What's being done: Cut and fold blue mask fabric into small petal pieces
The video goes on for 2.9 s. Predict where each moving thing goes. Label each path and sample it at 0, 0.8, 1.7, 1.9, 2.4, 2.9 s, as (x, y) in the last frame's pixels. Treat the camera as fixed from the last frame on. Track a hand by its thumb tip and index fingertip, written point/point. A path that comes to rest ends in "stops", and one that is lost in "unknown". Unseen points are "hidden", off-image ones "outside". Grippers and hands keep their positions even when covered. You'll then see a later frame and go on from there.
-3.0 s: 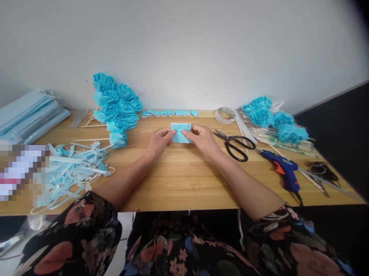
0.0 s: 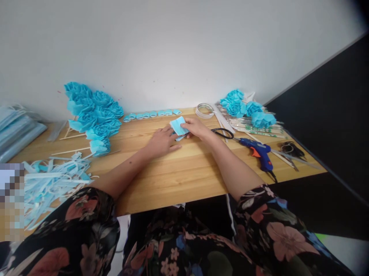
blue mask fabric square: (179, 126) (176, 129) (177, 129) (175, 124) (166, 120) (169, 125)
small stack of blue mask fabric squares: (180, 137) (177, 136) (179, 135) (176, 130) (164, 121) (166, 124)
left hand: (181, 147)/(181, 136) (171, 138)/(175, 137) (178, 142)/(180, 139) (172, 132)/(171, 124) (166, 124)/(165, 123) (163, 126)/(163, 121)
right hand: (180, 127)/(179, 127) (179, 129)/(182, 130) (180, 133)/(181, 133) (178, 127)/(180, 127) (168, 130)/(169, 113) (172, 127)/(170, 124)

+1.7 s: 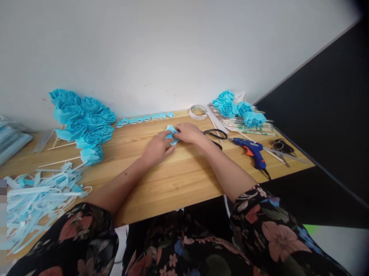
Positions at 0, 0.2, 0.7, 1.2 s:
blue mask fabric square: (172, 132) (169, 127) (159, 123) (162, 129)
small stack of blue mask fabric squares: (173, 140) (170, 135) (156, 128) (158, 130)
left hand: (173, 145)/(175, 142) (167, 135)/(165, 127) (160, 128)/(159, 126) (157, 130)/(156, 125)
right hand: (174, 136)/(176, 136) (172, 130)/(174, 130) (162, 134)/(162, 116) (166, 131)/(164, 128)

